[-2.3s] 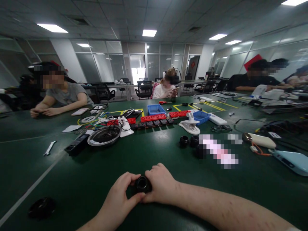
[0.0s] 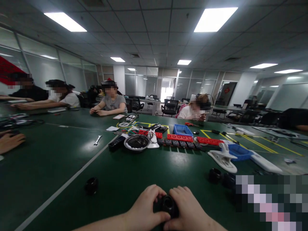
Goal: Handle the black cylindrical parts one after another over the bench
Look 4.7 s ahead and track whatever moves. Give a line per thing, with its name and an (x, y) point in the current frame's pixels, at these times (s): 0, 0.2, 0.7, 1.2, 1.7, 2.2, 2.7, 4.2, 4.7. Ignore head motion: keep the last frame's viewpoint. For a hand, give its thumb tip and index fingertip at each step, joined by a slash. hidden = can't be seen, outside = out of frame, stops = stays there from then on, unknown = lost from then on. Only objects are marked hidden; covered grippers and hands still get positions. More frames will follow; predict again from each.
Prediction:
black threaded cylindrical part: (167, 205) (168, 203) (168, 202) (167, 201) (167, 201) (167, 198) (168, 205) (166, 199) (168, 205)
left hand: (165, 218)/(166, 199) (166, 219)/(171, 198) (169, 218)/(167, 197) (166, 217)/(165, 196) (169, 217)/(170, 192) (169, 210)/(168, 193) (171, 223)/(168, 201) (165, 205)/(164, 192) (166, 211)/(170, 198)
right hand: outside/(167, 203) (175, 228)/(167, 206) (168, 224)/(167, 201) (165, 221)/(171, 205) (175, 224)/(168, 200) (166, 223)/(166, 196) (166, 228)/(171, 206) (163, 221)/(173, 203) (171, 224)/(170, 204)

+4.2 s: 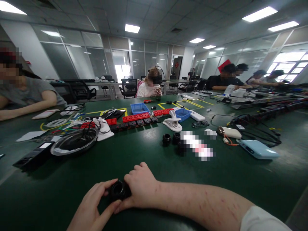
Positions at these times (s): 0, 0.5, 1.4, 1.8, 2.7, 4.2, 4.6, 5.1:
black threaded cylindrical part: (118, 190) (120, 195) (118, 195) (121, 197) (121, 196) (120, 195) (120, 194) (122, 200)
left hand: (116, 197)/(116, 183) (116, 204)/(121, 187) (117, 204)/(119, 191) (115, 208)/(122, 191) (116, 206)/(120, 191) (115, 207)/(118, 185) (116, 204)/(119, 190) (115, 211)/(124, 192)
right hand: (114, 216)/(128, 188) (124, 211)/(124, 191) (115, 223)/(127, 190) (128, 211)/(124, 193) (120, 216)/(128, 192) (126, 215)/(121, 189) (118, 215)/(129, 192) (130, 216)/(129, 200)

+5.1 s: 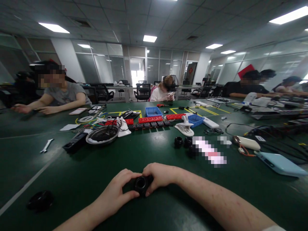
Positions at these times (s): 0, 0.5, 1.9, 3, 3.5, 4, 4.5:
black threaded cylindrical part: (141, 184) (139, 182) (138, 177) (127, 168) (130, 181) (133, 193) (177, 161)
black ring-shaped cylindrical part: hidden hidden hidden (148, 161) (145, 165) stops
left hand: (136, 191)/(143, 178) (135, 188)/(141, 176) (135, 184)/(137, 175) (130, 173)/(129, 166) (137, 191)/(129, 179) (136, 204)/(129, 191) (136, 202)/(130, 193)
right hand: (147, 199)/(146, 186) (141, 202)/(138, 179) (133, 199)/(143, 177) (145, 169)/(146, 153) (144, 158)/(146, 163) (133, 200)/(140, 190) (174, 163)/(181, 164)

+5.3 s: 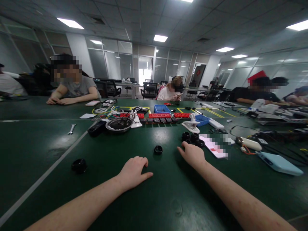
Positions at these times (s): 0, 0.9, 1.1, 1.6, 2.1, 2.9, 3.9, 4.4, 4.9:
black ring-shaped cylindrical part: (158, 150) (159, 148) (161, 154) (201, 133) (193, 140) hidden hidden hidden hidden
black cylindrical fitting: (79, 166) (79, 166) (79, 166) (79, 166) (79, 166) (79, 166) (155, 165) (155, 162) (155, 162)
left hand: (152, 173)/(147, 168) (152, 172)/(147, 168) (151, 172)/(147, 168) (151, 170)/(147, 168) (152, 168)/(148, 167) (79, 151)/(75, 140) (162, 178)/(158, 147) (155, 173)/(149, 143) (157, 171)/(155, 149)
right hand: (179, 147)/(183, 148) (153, 148)/(160, 142) (158, 157)/(161, 154) (195, 136)/(199, 130) (190, 143)/(191, 136) (172, 159)/(170, 152) (172, 153)/(169, 156) (165, 154)/(162, 146) (162, 164)/(155, 155)

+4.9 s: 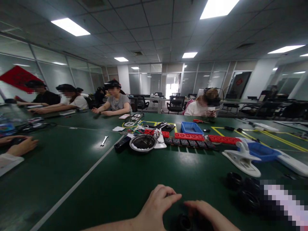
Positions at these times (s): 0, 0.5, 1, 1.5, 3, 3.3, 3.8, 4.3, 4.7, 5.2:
black cylindrical fitting: (184, 223) (180, 224) (181, 220) (183, 225) (185, 223) (183, 216) outside (185, 226) outside (186, 230)
left hand: outside/(184, 197) outside/(190, 221) outside/(181, 212) outside/(186, 219) outside/(187, 218) outside/(181, 213) outside/(188, 227) outside/(188, 222) outside outside/(188, 224)
right hand: outside/(184, 205) outside (183, 225)/(181, 216) outside outside/(190, 228) outside/(185, 219) outside outside/(183, 221) outside/(188, 230) outside/(184, 225)

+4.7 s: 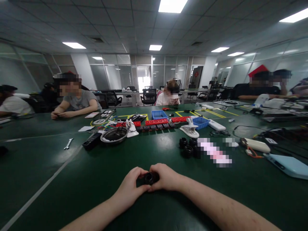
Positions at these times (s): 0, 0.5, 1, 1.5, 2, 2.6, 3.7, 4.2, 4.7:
left hand: (148, 184)/(149, 178) (148, 183)/(150, 173) (147, 182)/(148, 174) (146, 185)/(149, 175) (146, 191)/(151, 178) (147, 188)/(149, 175) (147, 190)/(149, 176) stops
right hand: (149, 191)/(151, 179) (153, 191)/(148, 176) (145, 193)/(150, 176) (147, 190)/(152, 179) (155, 195)/(152, 183) (154, 190)/(149, 180) (151, 194)/(153, 181) (156, 192)/(151, 182) (150, 193)/(150, 179)

